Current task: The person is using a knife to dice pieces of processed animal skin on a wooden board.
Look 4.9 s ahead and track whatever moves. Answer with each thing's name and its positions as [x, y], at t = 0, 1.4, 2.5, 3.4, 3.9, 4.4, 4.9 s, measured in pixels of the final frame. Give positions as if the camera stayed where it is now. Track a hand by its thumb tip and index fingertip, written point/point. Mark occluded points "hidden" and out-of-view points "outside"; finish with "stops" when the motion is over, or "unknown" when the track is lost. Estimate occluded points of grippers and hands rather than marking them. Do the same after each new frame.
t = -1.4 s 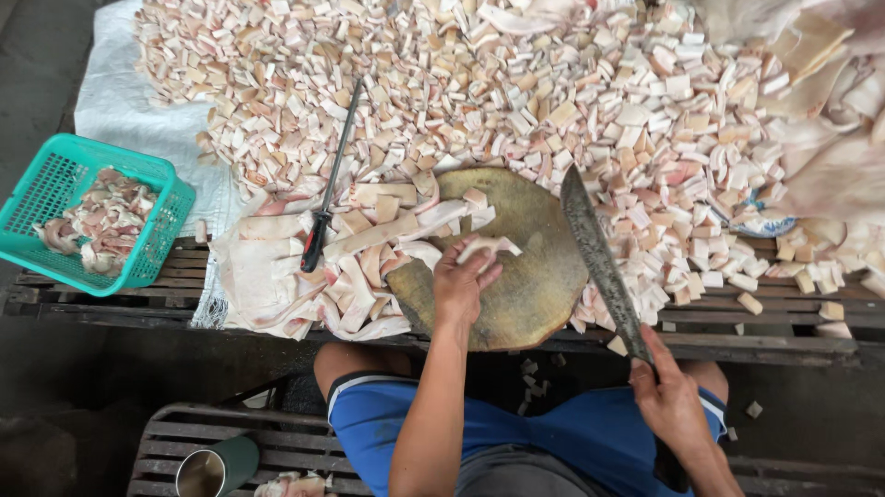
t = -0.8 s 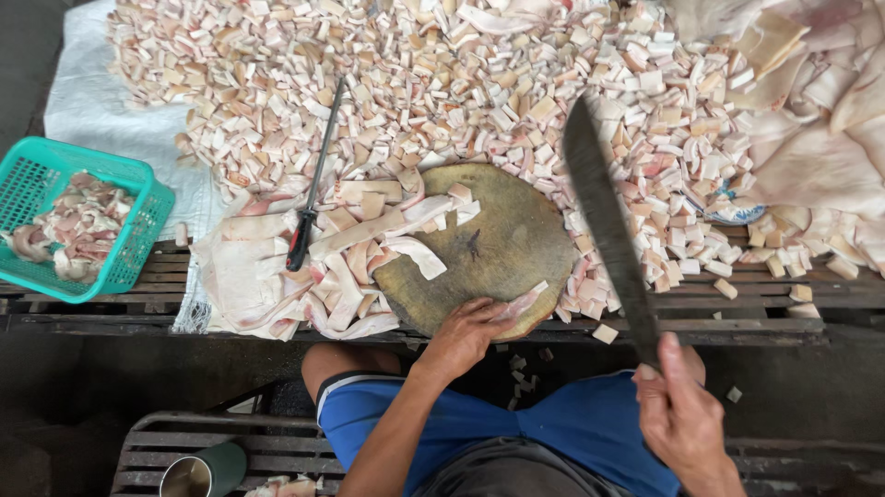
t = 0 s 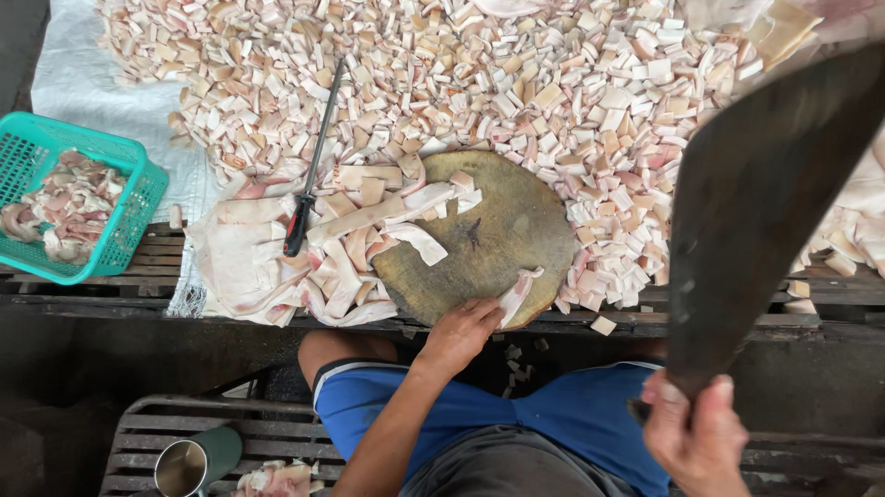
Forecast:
large machete-style knife: [740, 242] [518, 302] [587, 235] [542, 272] [483, 294] [507, 287] [588, 262]
pale skin strip: hidden hidden [382, 143] [511, 297] [508, 305] [506, 303] [514, 300]
flat rectangular skin strip: hidden hidden hidden hidden [477, 338] [481, 339] [418, 249]
left hand: [492, 331]/[499, 314] [508, 341]/[503, 321] [382, 164]/[376, 155] [480, 267]/[469, 245] [466, 318]/[456, 322] [469, 317]/[461, 320] [478, 278]/[462, 231]
right hand: [670, 383]/[680, 367] [584, 395]/[572, 345] [621, 323]/[628, 283] [587, 362]/[589, 320] [543, 387]/[536, 344] [565, 382]/[569, 352] [608, 360]/[621, 318]

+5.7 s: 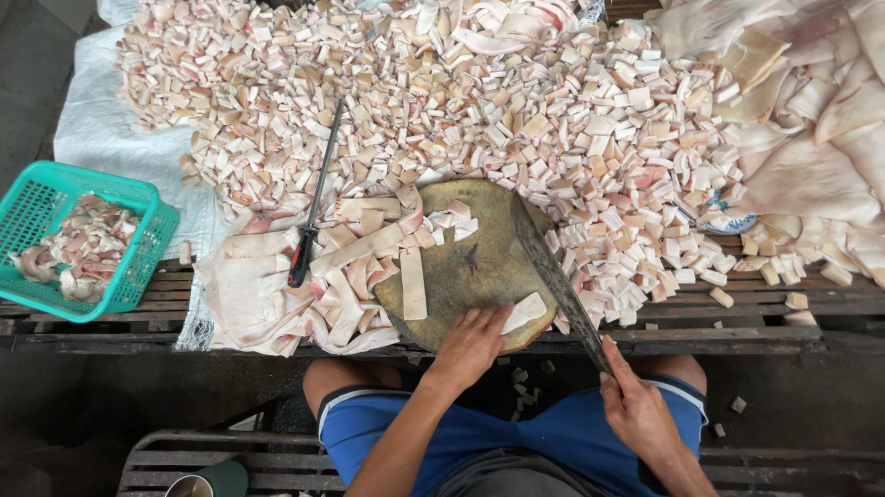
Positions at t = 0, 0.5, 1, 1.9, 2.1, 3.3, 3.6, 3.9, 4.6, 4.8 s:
large machete-style knife: [561, 290] [537, 297] [533, 299] [605, 268] [506, 307] [601, 266] [567, 273] [545, 293] [537, 296] [592, 255]
pale skin strip: [521, 313] [515, 317] [513, 315] [504, 326] [505, 329] hidden hidden hidden hidden hidden
flat rectangular skin strip: [412, 283] [412, 283] [412, 283] [412, 283] [412, 283] [517, 290] [515, 318] stops
left hand: [507, 338]/[509, 302] [487, 343]/[487, 329] [493, 342]/[493, 329] [499, 347]/[489, 331] [496, 352]/[490, 334] [490, 318]/[501, 291] [494, 350]/[499, 312] [491, 355]/[488, 324] [499, 348]/[496, 335] [503, 347]/[498, 334]
right hand: [603, 381]/[609, 335] [595, 400]/[586, 349] [590, 393]/[582, 350] [626, 400]/[653, 369] [577, 412]/[562, 360] [627, 355]/[638, 314] [609, 378]/[619, 331] [601, 388]/[601, 350] [597, 394]/[589, 350] [625, 384]/[649, 351]

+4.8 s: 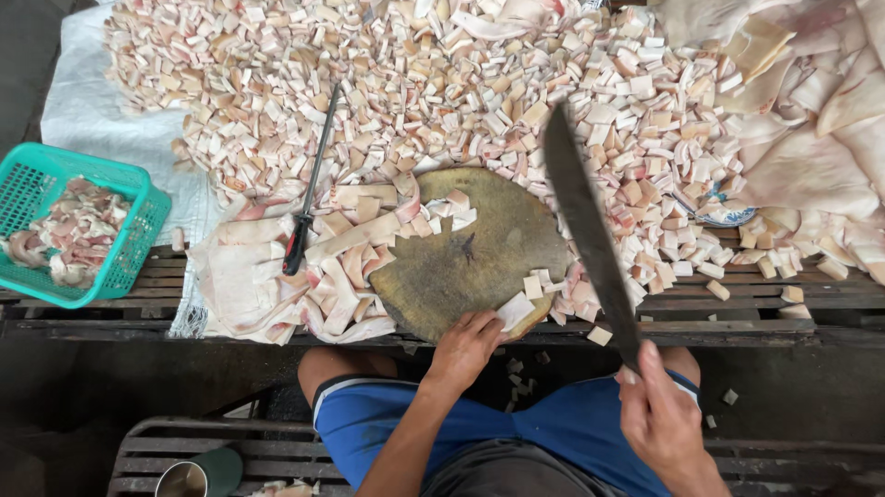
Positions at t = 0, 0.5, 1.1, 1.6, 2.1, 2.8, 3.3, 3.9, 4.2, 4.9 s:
large machete-style knife: [595, 248] [567, 261] [543, 294] [606, 225] [604, 240] [566, 283] [546, 292] [628, 238] [516, 297] [516, 299]
flat rectangular skin strip: [513, 312] [508, 321] [501, 326] hidden hidden hidden hidden hidden hidden hidden
pink-streaked fatty skin strip: [408, 197] [408, 197] [408, 197] [399, 198] [411, 186] [503, 309] [497, 320] [488, 310] [490, 311] [495, 317]
left hand: [503, 340]/[499, 327] [508, 345]/[499, 332] [470, 321]/[463, 312] [411, 222]/[397, 206] [414, 166]/[411, 171] [473, 329]/[483, 322] [465, 360]/[461, 321] [470, 342]/[460, 317] [466, 342]/[461, 321] [475, 349]/[464, 327]
right hand: [626, 378]/[651, 345] [616, 387]/[630, 341] [604, 404]/[608, 359] [637, 314]/[645, 275] [630, 333]/[642, 293] [608, 374]/[613, 330] [605, 382]/[604, 349] [662, 378]/[692, 342] [588, 392]/[573, 342] [593, 399]/[576, 348]

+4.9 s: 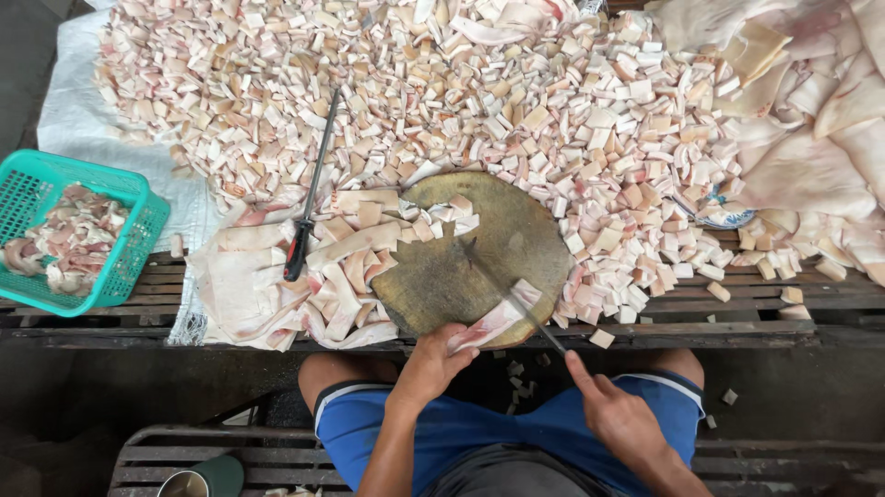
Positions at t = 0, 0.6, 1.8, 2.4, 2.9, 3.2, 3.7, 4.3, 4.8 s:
large machete-style knife: [516, 300] [532, 295] [515, 292] [513, 296] [536, 293] [557, 259] [521, 295] [609, 188] [529, 249]
long tan skin strip: [353, 244] [353, 244] [353, 244] [353, 244] [353, 244] [353, 244] [353, 244] [353, 244] [371, 216]
left hand: [475, 351]/[464, 329] [483, 350]/[474, 331] [505, 329]/[497, 310] [494, 341]/[483, 321] [502, 333]/[489, 314] [501, 336]/[487, 318] [493, 347]/[478, 343] [483, 309]/[473, 303] [383, 253]/[354, 211]
right hand: [594, 399]/[577, 348] [591, 380]/[590, 347] [589, 393]/[574, 341] [581, 393]/[569, 347] [588, 381]/[594, 342] [614, 382]/[623, 341] [596, 406]/[591, 360] [631, 274]/[639, 234] [548, 316]/[551, 287]

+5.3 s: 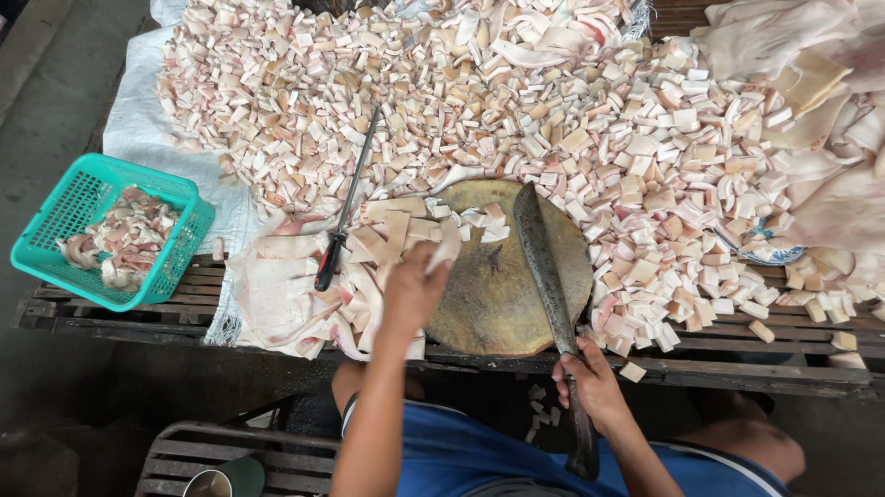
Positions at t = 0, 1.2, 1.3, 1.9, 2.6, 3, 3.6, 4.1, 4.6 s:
large machete-style knife: [548, 283] [594, 274] [660, 242] [674, 244] [684, 248] [587, 270] [589, 281] [546, 319] [526, 316]
long tan skin strip: [444, 248] [534, 315] [535, 319] [524, 319] [519, 324] [514, 325] [506, 326] [501, 331] [511, 327]
left hand: [444, 271]/[437, 260] [502, 345]/[506, 319] [501, 344]/[505, 320] [502, 352]/[497, 318] [493, 350]/[493, 330] [495, 351]/[494, 332] [491, 354]/[489, 336] [488, 351]/[489, 332] [503, 346]/[500, 332]
right hand: [564, 356]/[566, 343] [636, 395]/[648, 350] [665, 388]/[695, 352] [683, 395]/[713, 359] [658, 401]/[689, 375] [643, 404]/[652, 359] [639, 409]/[649, 363] [614, 424]/[607, 375] [594, 426]/[584, 374]

